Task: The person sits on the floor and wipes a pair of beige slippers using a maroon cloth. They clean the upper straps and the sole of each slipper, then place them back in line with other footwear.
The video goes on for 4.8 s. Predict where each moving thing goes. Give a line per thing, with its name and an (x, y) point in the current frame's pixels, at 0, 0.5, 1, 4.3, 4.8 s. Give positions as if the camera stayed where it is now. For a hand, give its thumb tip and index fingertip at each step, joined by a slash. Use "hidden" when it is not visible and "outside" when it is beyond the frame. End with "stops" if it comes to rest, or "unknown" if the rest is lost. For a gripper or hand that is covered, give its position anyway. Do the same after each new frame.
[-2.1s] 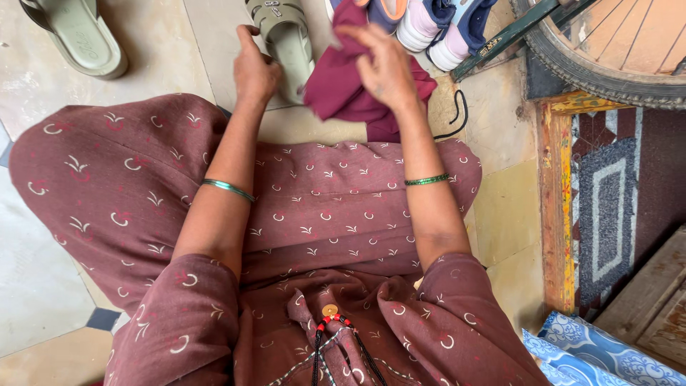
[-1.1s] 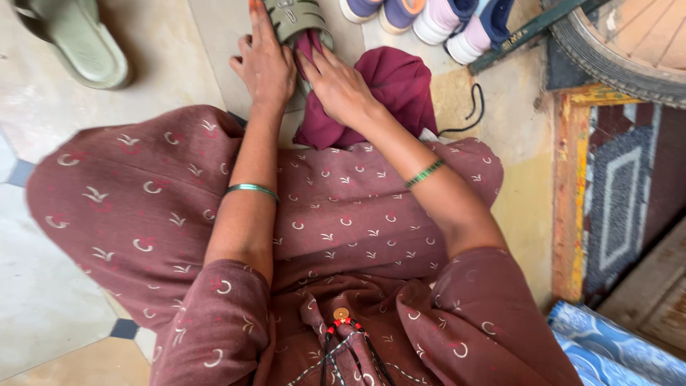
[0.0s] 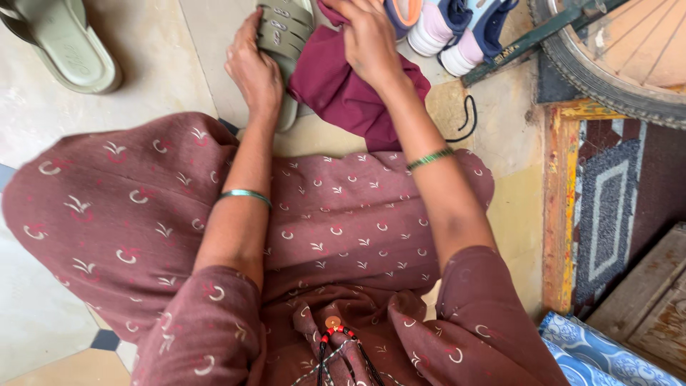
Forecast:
maroon cloth: (348, 88) (361, 100) (370, 110) (388, 126) (372, 124)
beige slipper: (284, 48) (289, 52) (285, 67) hidden (291, 22)
left hand: (252, 55)/(257, 9) (261, 56)/(267, 20) (246, 57)/(245, 25) unknown

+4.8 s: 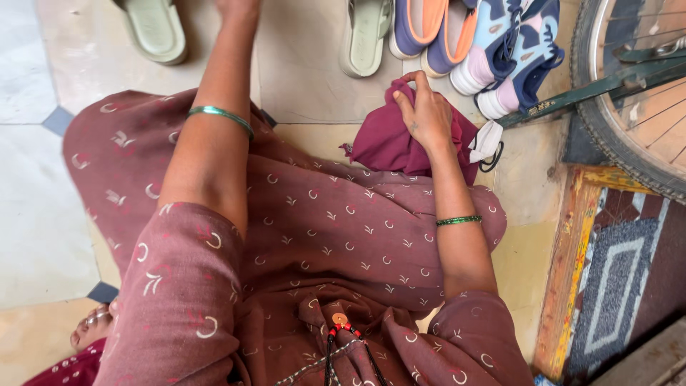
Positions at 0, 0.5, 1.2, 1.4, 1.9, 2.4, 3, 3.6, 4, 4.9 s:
maroon cloth: (402, 137) (396, 128) (377, 91) (394, 102) (385, 98) (387, 102) (399, 117) (390, 116) (366, 86) (386, 97)
beige slipper: (153, 24) (219, 26) (303, 28) (299, 27) (300, 5) (298, 21) (310, 33) (305, 23) (284, 1) (307, 4)
right hand: (397, 93)/(407, 78) (413, 83)/(416, 65) (389, 19)/(389, 17) (324, 34)/(327, 16) (303, 30)/(301, 26) (325, 70)/(308, 33) (341, 98)/(321, 67) (329, 99)/(314, 70) outside (319, 52)/(310, 25)

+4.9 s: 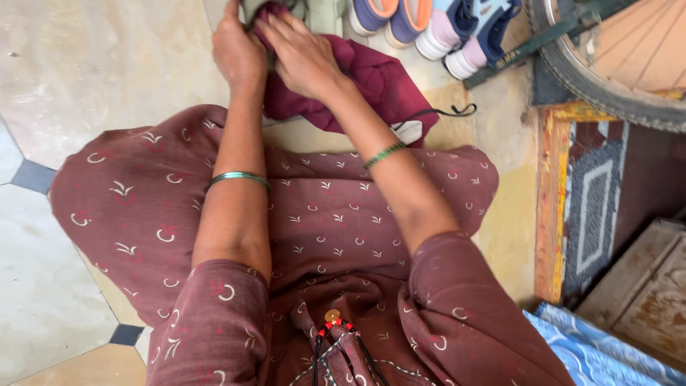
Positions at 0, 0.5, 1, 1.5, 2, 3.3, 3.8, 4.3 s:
maroon cloth: (359, 88) (338, 70) (319, 54) (362, 99) (393, 99) (395, 61) (402, 81) (398, 80)
beige slipper: (263, 11) (271, 48) (277, 50) (274, 21) (277, 0) stops
left hand: (252, 30)/(239, 1) (252, 37)/(238, 5) (252, 33)/(240, 10) (256, 37)/(241, 15) (261, 34)/(248, 12) unknown

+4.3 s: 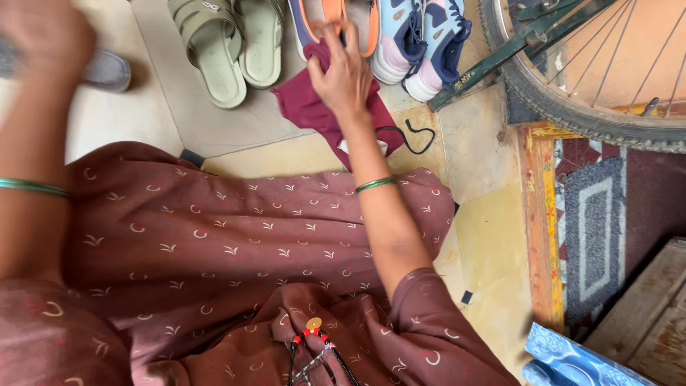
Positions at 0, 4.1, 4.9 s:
maroon cloth: (327, 107) (278, 113) (246, 98)
right hand: (315, 60)/(317, 33) (205, 97)/(178, 83) (173, 14)/(178, 8)

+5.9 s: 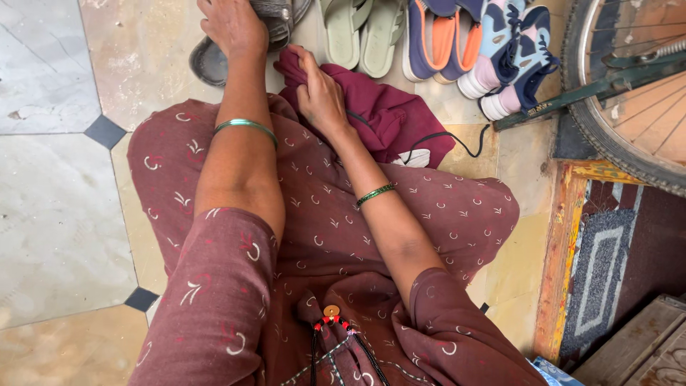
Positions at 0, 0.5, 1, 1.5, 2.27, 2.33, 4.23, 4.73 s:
maroon cloth: (370, 113) (368, 112) (384, 114) (361, 97) (363, 105) (365, 105) hidden hidden
dark grey slipper: (249, 30) (271, 5) (268, 17) (234, 46) (264, 53) (267, 58) (272, 25) (276, 28)
left hand: (238, 15)/(235, 0) (241, 1)/(245, 3) (223, 11)/(227, 8) (217, 0)/(224, 6) (231, 6)/(228, 10) (235, 9)/(231, 11) (232, 6)/(237, 11) (233, 4)/(241, 15)
right hand: (305, 85)/(293, 46) (278, 39)/(275, 6) (307, 68)/(286, 54) (286, 18)/(289, 3) (277, 33)/(267, 11) (283, 46)/(266, 16) unknown

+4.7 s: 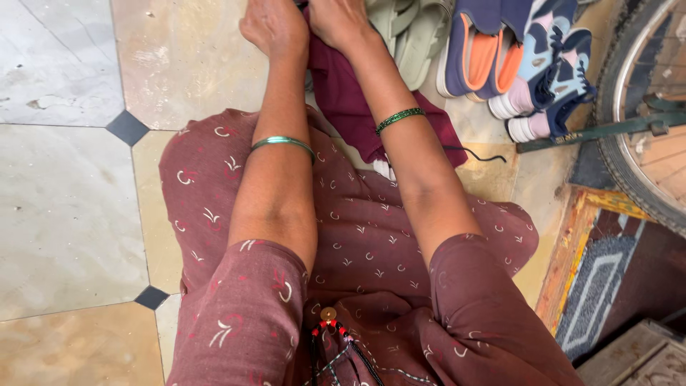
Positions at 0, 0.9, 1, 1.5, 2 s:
maroon cloth: hidden (408, 144) (414, 152) (427, 163) (425, 164)
dark grey slipper: (314, 23) (319, 27) (323, 27) (329, 20) (326, 2)
left hand: outside/(281, 7) outside/(273, 2) outside/(276, 1) (317, 11)/outside (308, 34)/outside

